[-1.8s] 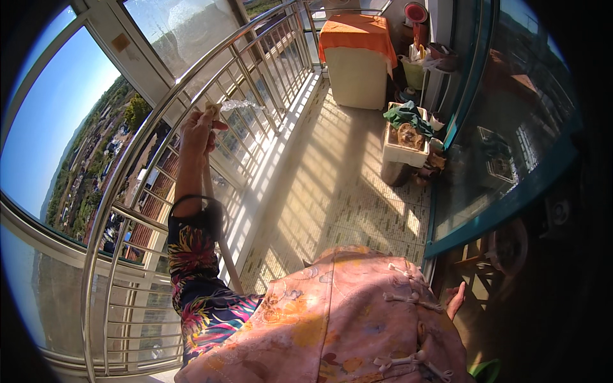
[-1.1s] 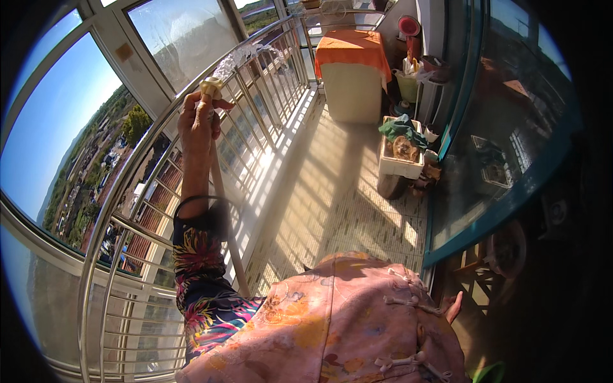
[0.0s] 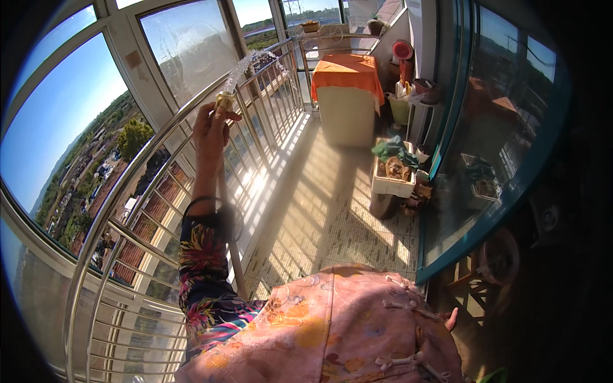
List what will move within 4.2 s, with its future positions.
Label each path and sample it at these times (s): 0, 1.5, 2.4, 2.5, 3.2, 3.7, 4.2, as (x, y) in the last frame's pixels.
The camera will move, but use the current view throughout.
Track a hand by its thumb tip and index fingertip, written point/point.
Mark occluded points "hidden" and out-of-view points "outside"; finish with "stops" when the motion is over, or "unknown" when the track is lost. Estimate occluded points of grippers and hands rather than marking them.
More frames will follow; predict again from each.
white water hose with nozzle: (223, 102) (225, 108) (237, 110) (238, 110) (248, 118) (252, 140) (253, 164)
left hand: (220, 107)/(225, 103) (223, 112)/(228, 109) (233, 115)/(238, 113) (235, 116)/(240, 113) (245, 123)/(250, 119) (249, 142)/(253, 143) (251, 164)/(255, 167)

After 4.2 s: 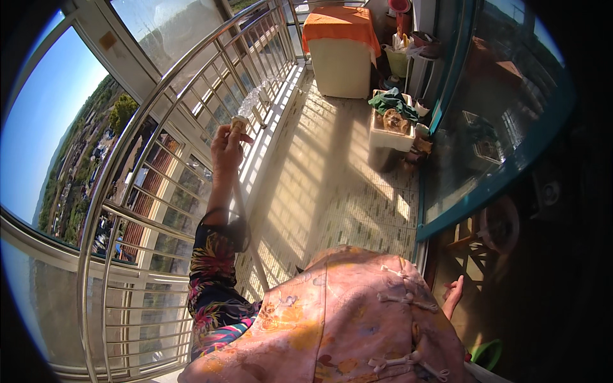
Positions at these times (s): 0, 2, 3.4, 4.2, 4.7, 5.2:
white water hose with nozzle: (238, 126) (226, 171) (267, 146) (280, 142) stops
left hand: (236, 126)/(240, 129) (225, 172)/(229, 175) (264, 149)/(272, 146) (276, 145)/(283, 142) stops
right hand: (462, 276)/(453, 288) (437, 293)/(426, 303) (450, 308)/(436, 315) (446, 312)/(435, 313) (447, 313)/(435, 315) (446, 312)/(434, 318)

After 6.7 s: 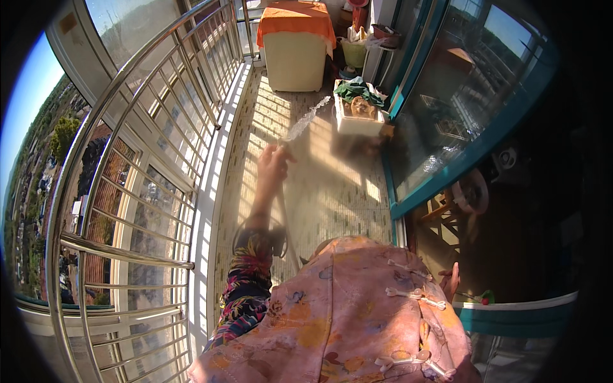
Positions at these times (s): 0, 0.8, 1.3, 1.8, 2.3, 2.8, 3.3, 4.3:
white water hose with nozzle: (283, 146) (277, 158) (283, 149) (258, 185) (321, 214) (379, 224) (343, 244) (329, 256)
left hand: (280, 148)/(287, 151) (277, 159)/(279, 163) (282, 151)/(285, 152) (257, 188)/(257, 191) (321, 217)/(321, 219) (378, 227)/(374, 230) (344, 247)/(338, 249) (328, 257)/(325, 261)
right hand: (458, 264)/(448, 275) (455, 271)/(446, 282) (453, 277)/(443, 287) (450, 271)/(442, 281) (457, 284)/(450, 295) (457, 300)/(451, 311) (451, 307)/(445, 318) (469, 292)/(468, 293)

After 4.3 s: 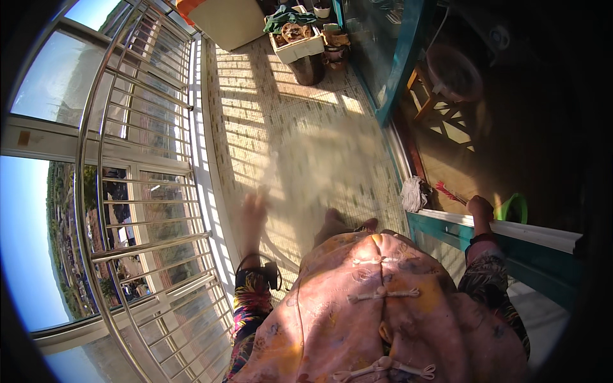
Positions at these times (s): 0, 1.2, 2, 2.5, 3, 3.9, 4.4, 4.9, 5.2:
white water hose with nozzle: (262, 191) (322, 168) (318, 134) (311, 113) (249, 119) (203, 57) (208, 47) stops
left hand: (260, 193)/(262, 197) (320, 173)/(317, 174) (322, 139)/(316, 135) (313, 120)/(307, 117) (253, 122)/(250, 123) (205, 62)/(209, 60) (210, 50)/(214, 51) stops
right hand: (474, 202)/(476, 202) (469, 201)/(474, 198) (453, 180)/(460, 176) (434, 147)/(441, 149) (396, 119)/(404, 120) (380, 84)/(389, 84) (390, 97)/(396, 101) (390, 100)/(396, 105) (393, 100)/(398, 107)

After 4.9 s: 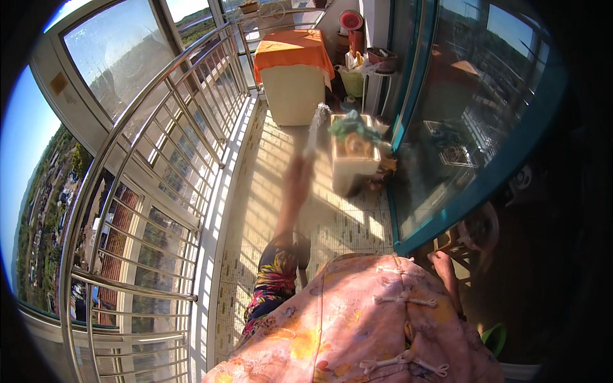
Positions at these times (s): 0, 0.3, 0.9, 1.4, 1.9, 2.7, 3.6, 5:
white water hose with nozzle: (308, 154) (310, 155) (309, 156) (309, 156) (309, 157) (312, 159) (294, 170) (291, 175)
left hand: (310, 159)/(310, 160) (311, 160)/(311, 160) (309, 162)/(309, 160) (308, 164)/(308, 162) (309, 164)/(309, 161) (313, 165)/(312, 164) (296, 175)/(295, 177) (291, 178)/(290, 185)

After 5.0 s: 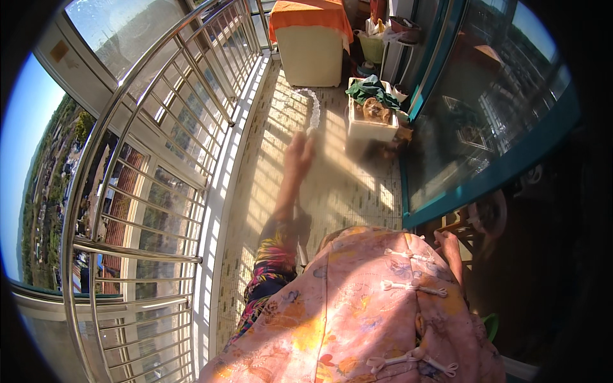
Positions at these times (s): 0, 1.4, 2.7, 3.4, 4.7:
white water hose with nozzle: (311, 133) (323, 215) (290, 349) (398, 270) (381, 267)
left hand: (312, 136)/(310, 143) (323, 217)/(320, 224) (296, 349)/(294, 354) (399, 274)/(395, 278) (381, 270)/(378, 275)
right hand: (436, 232)/(437, 240) (448, 248)/(451, 256) (420, 279)/(426, 280) (448, 272)/(454, 276) (451, 256)/(455, 259)

